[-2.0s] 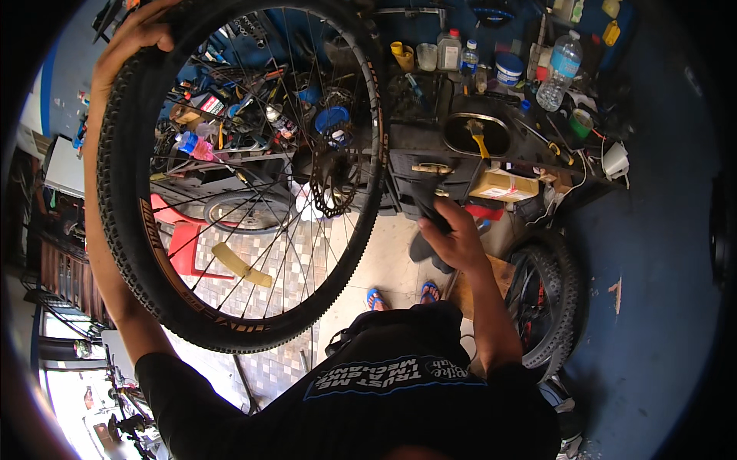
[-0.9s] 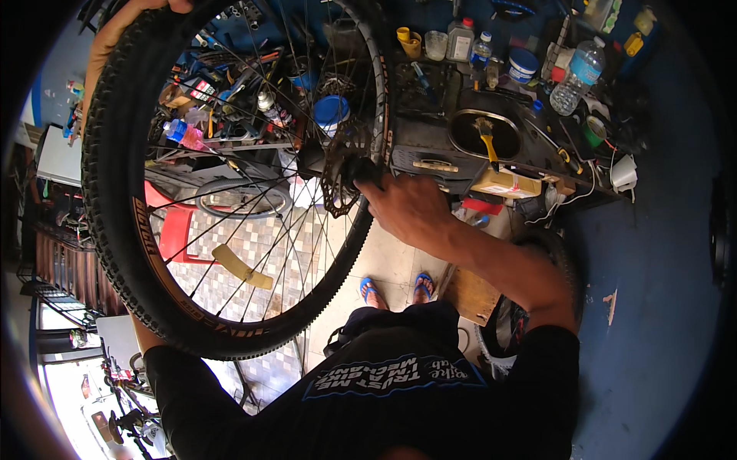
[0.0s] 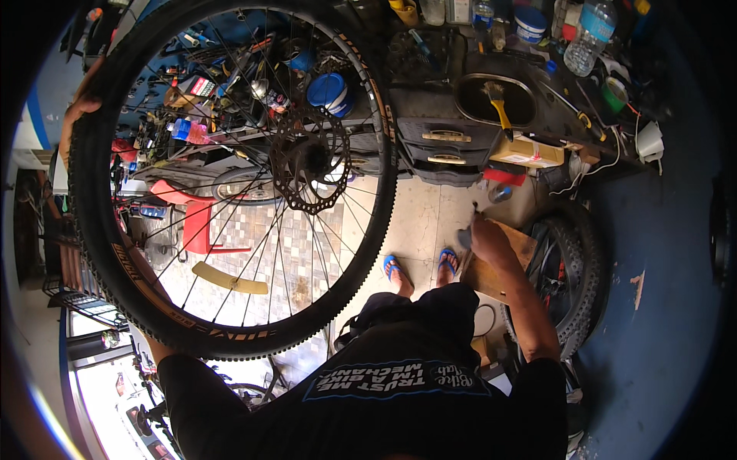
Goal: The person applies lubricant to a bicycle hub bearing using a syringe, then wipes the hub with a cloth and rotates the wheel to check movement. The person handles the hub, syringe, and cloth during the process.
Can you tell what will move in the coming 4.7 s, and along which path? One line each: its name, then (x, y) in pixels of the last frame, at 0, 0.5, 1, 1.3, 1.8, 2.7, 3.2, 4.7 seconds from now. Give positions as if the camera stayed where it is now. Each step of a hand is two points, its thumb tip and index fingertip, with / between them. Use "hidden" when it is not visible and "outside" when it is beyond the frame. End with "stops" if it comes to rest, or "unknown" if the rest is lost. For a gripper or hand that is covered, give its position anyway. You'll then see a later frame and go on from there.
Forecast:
bicycle wheel with knobby tire and disc rotor: (248, 170) (245, 176) (246, 174) (246, 174) (246, 174) (248, 172) (241, 183) (238, 182)
dark gray rag: (469, 233) (467, 219) (308, 160) (378, 172) (365, 218) (393, 139) (382, 147) (361, 210)
left hand: (92, 101)/(109, 56) (88, 123)/(103, 82) (86, 122)/(99, 85) (89, 124)/(100, 89) (82, 127)/(94, 93) (85, 118)/(103, 69) (91, 116)/(104, 68) (101, 123)/(105, 82)
right hand: (473, 234)/(475, 220) (495, 202)/(492, 202) (335, 196)/(317, 167) (345, 189)/(320, 171) (334, 182)/(309, 170) (397, 161)/(373, 144) (360, 183)/(347, 168) (342, 186)/(334, 174)

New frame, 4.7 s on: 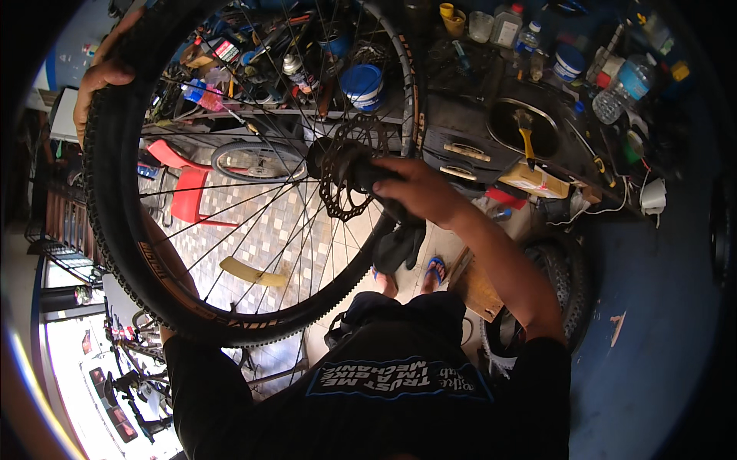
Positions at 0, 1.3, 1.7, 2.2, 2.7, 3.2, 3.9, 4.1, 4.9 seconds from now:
bicycle wheel with knobby tire and disc rotor: (265, 159) (284, 146) (413, 369) hidden hidden (294, 257) (367, 211) (378, 216) (389, 192)
left hand: (125, 62)/(139, 17) (148, 6)/outside unknown
right hand: (377, 185)/(368, 171) (572, 165)/(578, 171) (500, 228)/(502, 235) (504, 235)/(496, 233) (499, 216)/(496, 204) outside unknown

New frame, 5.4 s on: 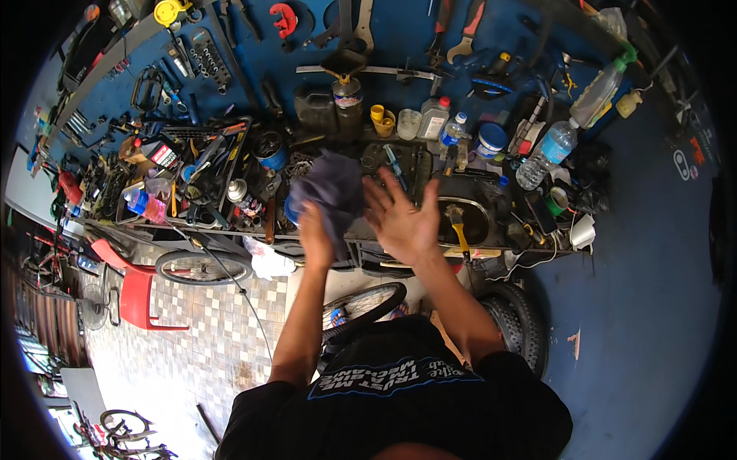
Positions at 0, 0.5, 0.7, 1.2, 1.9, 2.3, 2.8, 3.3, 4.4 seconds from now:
bicycle wheel with knobby tire and disc rotor: (351, 314) (351, 314) (351, 314) (351, 314) (351, 314) (351, 314) (338, 315) (333, 313) (371, 373)
purple cloth: (330, 193) (363, 215) (317, 178) (333, 182) (372, 180) (516, 58) outside outside hidden
left hand: (322, 203)/(336, 192) (319, 187)/(344, 181) (297, 179)/(324, 162) (325, 158)/(347, 148) (388, 187)/(385, 162) (370, 235)/(386, 215) (352, 331)/(342, 321) (349, 328)/(348, 310) (335, 343)/(335, 316)
right hand: (432, 182)/(373, 174) (359, 230)/(360, 195) (408, 187)/(404, 147) (453, 177)/(368, 149) (370, 179)/(354, 166) (620, 59)/(575, 29) unknown

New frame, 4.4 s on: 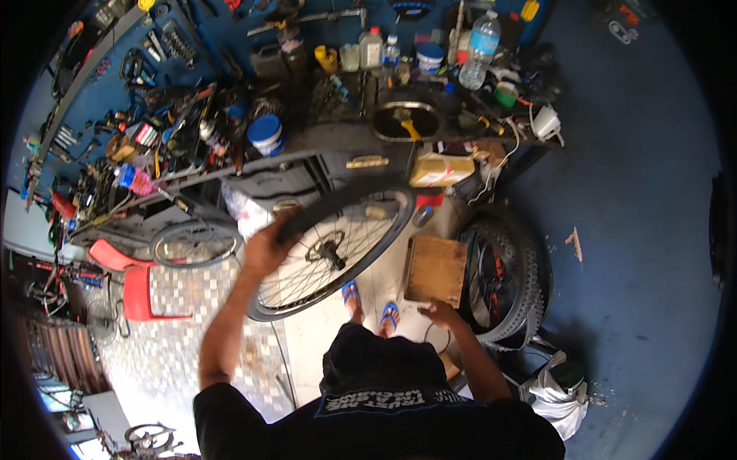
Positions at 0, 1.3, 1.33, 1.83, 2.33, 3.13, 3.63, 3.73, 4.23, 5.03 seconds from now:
bicycle wheel with knobby tire and disc rotor: (329, 250) (177, 171) (179, 166) (192, 169) (192, 177) (184, 178) (176, 177) stops
blue grease syringe: (342, 90) (342, 90) (342, 90) (342, 90) (338, 86) (318, 69) (254, 100) (252, 95) (252, 98) (264, 109)
left hand: (298, 239)/(293, 208) (52, 200)/(49, 178) (55, 183)/(52, 162) (62, 147)/(62, 142) (63, 140)/(63, 142) (67, 148)/(71, 145) (70, 154)/(77, 151) (70, 154)/(76, 150) (69, 151)/(76, 146) (68, 148)/(75, 143)
right hand: (421, 307)/(429, 299) (348, 173)/(317, 186) (349, 171)/(322, 184) (440, 259)/(447, 268) (339, 97)/(342, 81) (350, 48)/(321, 56) (301, 56)/(258, 84) (287, 58)/(249, 77) (305, 49)/(261, 91) (294, 69)/(273, 111)

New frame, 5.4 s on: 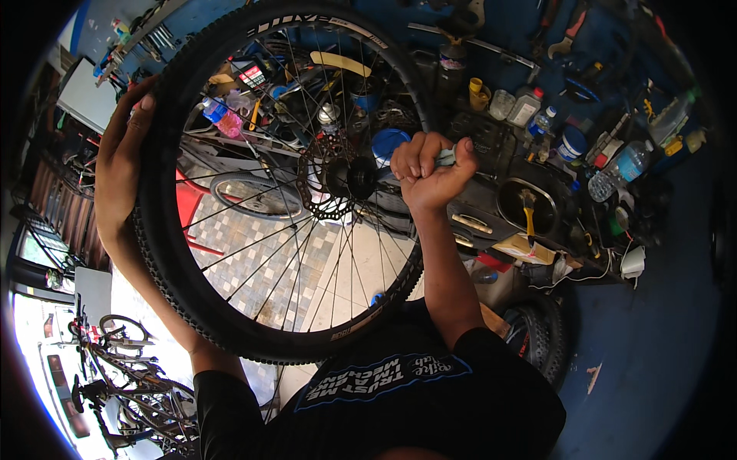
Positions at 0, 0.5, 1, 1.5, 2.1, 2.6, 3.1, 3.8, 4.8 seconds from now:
blue grease syringe: (428, 161) (424, 163) (427, 168) (428, 170) (429, 172) (450, 164) (470, 152) hidden (465, 181)
left hand: (147, 95)/(158, 83) (147, 92)/(158, 79) (148, 92)/(158, 80) (147, 94)/(160, 80) (149, 94)/(160, 81) (146, 104)/(161, 91) (144, 109)/(159, 96) (149, 103)/(161, 90) (151, 102)/(163, 89)
right hand: (472, 136)/(428, 174) (468, 144)/(420, 177) (472, 152)/(423, 186) (478, 152)/(429, 185) (475, 152)/(429, 187) (477, 142)/(442, 178) (467, 141)/(475, 125) (435, 170)/(425, 143) (377, 208)/(369, 176)

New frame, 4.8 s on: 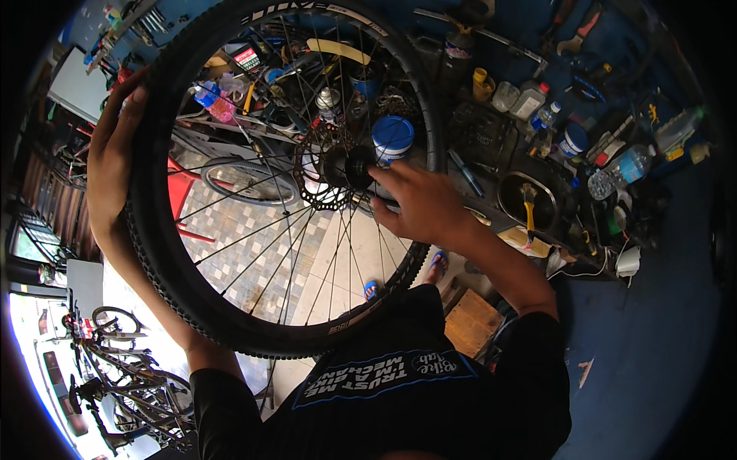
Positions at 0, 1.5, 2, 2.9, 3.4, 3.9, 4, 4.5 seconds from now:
left hand: (136, 88)/(150, 73) (132, 88)/(143, 73) (135, 90)/(145, 77) (135, 89)/(148, 75) (133, 88)/(146, 70) (129, 107)/(137, 88) (127, 107)/(135, 88) (123, 110)/(131, 89)
right hand: (379, 200)/(371, 167) (374, 215)/(365, 171) (408, 166)/(371, 164) (415, 158)/(381, 164) (385, 185)/(362, 168) (394, 175)/(362, 170) (391, 171)/(355, 170) (377, 198)/(353, 174)

